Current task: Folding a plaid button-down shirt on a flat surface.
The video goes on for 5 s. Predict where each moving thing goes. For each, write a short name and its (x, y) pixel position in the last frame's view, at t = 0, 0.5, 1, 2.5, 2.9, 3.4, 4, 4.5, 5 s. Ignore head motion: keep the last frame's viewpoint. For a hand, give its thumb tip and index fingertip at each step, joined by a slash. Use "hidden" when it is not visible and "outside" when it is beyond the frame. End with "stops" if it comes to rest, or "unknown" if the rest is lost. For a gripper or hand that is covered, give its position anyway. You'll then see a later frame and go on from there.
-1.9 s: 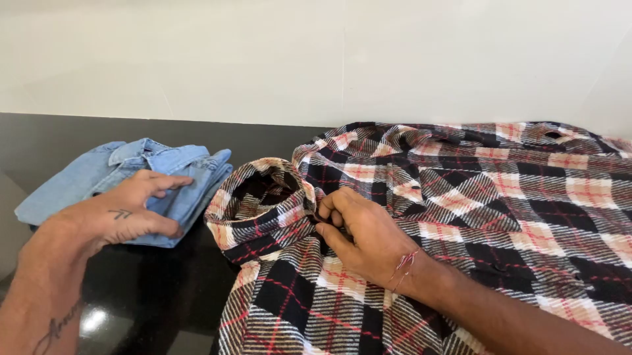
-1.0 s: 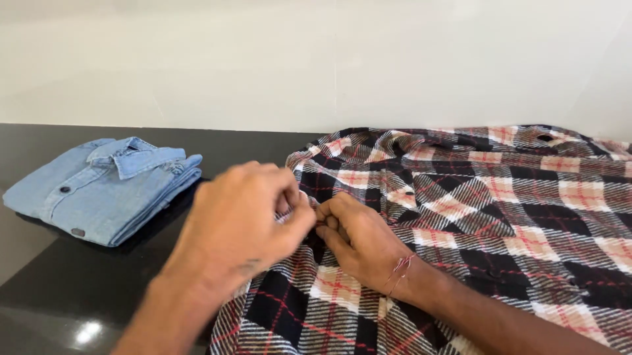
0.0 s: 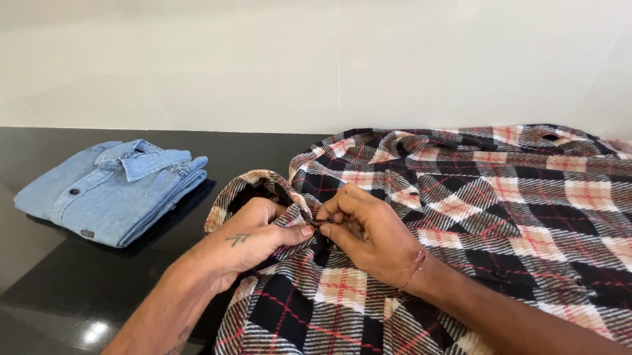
left hand: (312, 232)/(310, 234) (317, 223)/(314, 228) (312, 219)/(314, 235) (324, 227)/(318, 207) (325, 226)/(317, 213) (316, 225)/(309, 206) (302, 236)/(309, 214) (292, 220)/(295, 209) (298, 231)/(299, 221)
right hand: (323, 232)/(325, 222) (323, 231)/(324, 217) (322, 233)/(326, 213) (341, 217)/(346, 209) (333, 221)/(336, 218) (332, 218)/(325, 216) (318, 244)/(321, 234) (314, 232)/(305, 216) (321, 243)/(321, 232)

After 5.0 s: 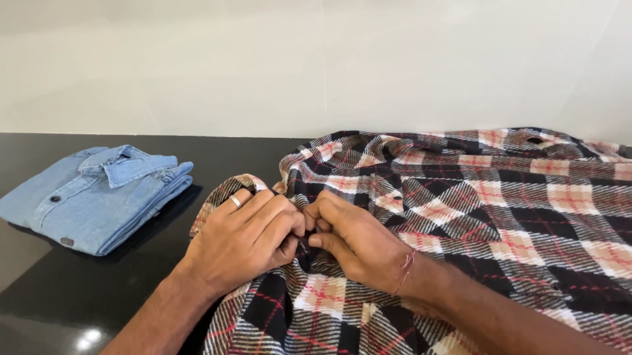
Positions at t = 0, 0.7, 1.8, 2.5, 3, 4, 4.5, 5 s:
black, white and red plaid shirt: (456, 250) (452, 245) (446, 247) (445, 234) (435, 221) (433, 209) (437, 215) (438, 219)
left hand: (290, 230)/(291, 220) (303, 227)/(262, 214) (290, 225)/(279, 232) (225, 208)/(197, 218) (220, 202)/(230, 209) (219, 203)/(229, 209) (236, 224)/(236, 239) (225, 216)/(237, 208)
right hand: (312, 241)/(312, 230) (316, 234)/(321, 226) (305, 241)/(308, 210) (282, 172)/(308, 196) (246, 182)/(263, 187) (282, 158)/(281, 165) (288, 162)/(287, 173) (291, 146)/(290, 157)

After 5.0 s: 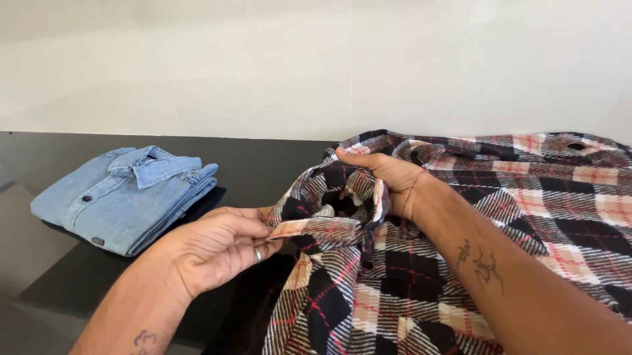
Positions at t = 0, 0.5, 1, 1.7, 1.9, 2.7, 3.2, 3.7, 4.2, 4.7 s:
black, white and red plaid shirt: (504, 237) (507, 232) (513, 230) (499, 238) (505, 237) (490, 245) (488, 244) (492, 237) (462, 239) (465, 242)
left hand: (271, 224)/(282, 216) (266, 195)/(286, 186) (251, 216)/(241, 202) (254, 204)/(261, 201) (254, 209)/(248, 202) (244, 213)/(238, 238) (250, 217)/(235, 241) (241, 203)/(240, 224) (244, 212)/(239, 225) (241, 223)/(231, 205)
right hand: (338, 153)/(336, 164) (342, 141)/(341, 154) (360, 179)/(345, 154) (277, 248)/(304, 245) (311, 254)/(340, 219) (261, 277)/(229, 226) (282, 303)/(256, 237) (268, 232)/(294, 247) (255, 305)/(244, 221) (311, 189)/(302, 200)

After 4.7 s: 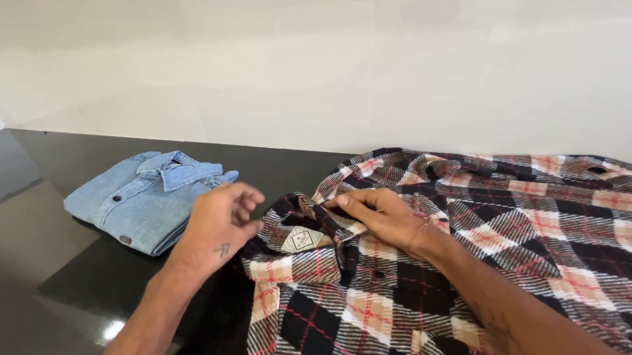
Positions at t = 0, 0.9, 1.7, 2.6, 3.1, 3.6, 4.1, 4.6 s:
black, white and red plaid shirt: (494, 261) (574, 302) (599, 299) (578, 293) (619, 305) (564, 268) (597, 284) (622, 303)
left hand: (267, 228)/(257, 209) (349, 262)/(324, 260) (477, 232)/(428, 192) (480, 194)/(443, 166) (548, 294)/(484, 231) (499, 234)/(458, 193) (484, 212)/(450, 192) (492, 230)/(469, 212)
right hand: (338, 198)/(327, 208) (619, 242)/(617, 204) outside outside outside outside outside outside

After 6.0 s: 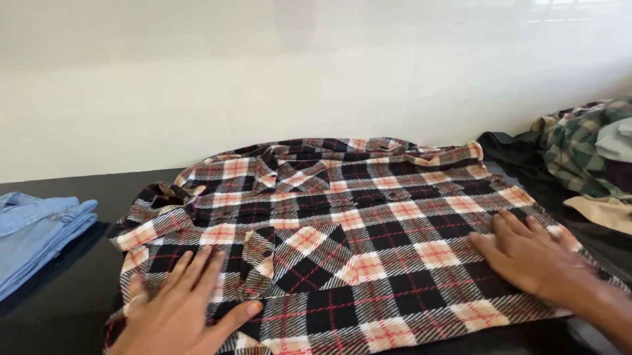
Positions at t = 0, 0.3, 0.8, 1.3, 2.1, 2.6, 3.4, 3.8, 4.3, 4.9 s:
black, white and red plaid shirt: (341, 232) (344, 236) (342, 233) (327, 214) (329, 214) (318, 212) (317, 214) (321, 213) (325, 223) (334, 223)
left hand: (251, 302)/(215, 255) (313, 278)/(277, 235) (245, 282)/(215, 239) (279, 249)/(253, 255) (254, 242)/(244, 266) (251, 256)/(252, 252) (255, 274)/(251, 270) (266, 268)/(257, 270) (243, 241)/(221, 225) (229, 244)/(220, 230)
right hand: (479, 246)/(479, 231) (351, 255)/(348, 223) (440, 221)/(444, 198) (311, 236)/(310, 231) (279, 254)/(275, 244) (281, 256)/(274, 242) (281, 261)/(271, 248) (287, 259)/(280, 250) (334, 250)/(328, 215) (477, 208)/(489, 195)

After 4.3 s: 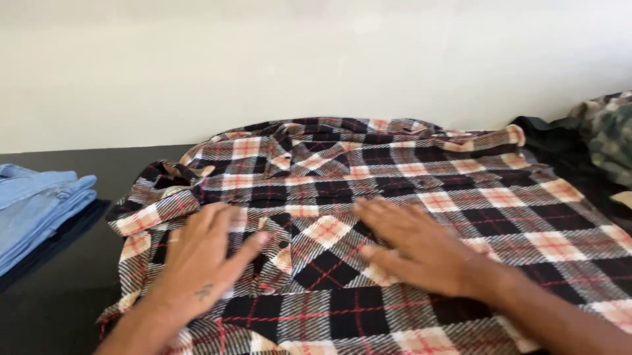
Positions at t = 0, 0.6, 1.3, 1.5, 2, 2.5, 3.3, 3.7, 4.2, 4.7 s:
black, white and red plaid shirt: (355, 217) (362, 216) (363, 212) (363, 208) (370, 193) (345, 182) (337, 183) (336, 145) (358, 166) (356, 179)
left hand: (261, 235)/(235, 213) (244, 236)/(234, 219) (289, 337)/(289, 314) (248, 292)/(253, 258) (251, 262)/(258, 182) (242, 235)/(251, 197) (168, 140)/(195, 121) (184, 0)/outside (314, 181)/(287, 146) (272, 239)/(270, 190)
right hand: (367, 250)/(357, 207) (528, 206)/(541, 191) (442, 326)/(411, 270) (482, 279)/(439, 248) (488, 221)/(487, 198) (487, 199)/(469, 175) (495, 165)/(526, 164) (461, 100)/(470, 77) (424, 173)/(433, 150) (447, 203)/(449, 160)

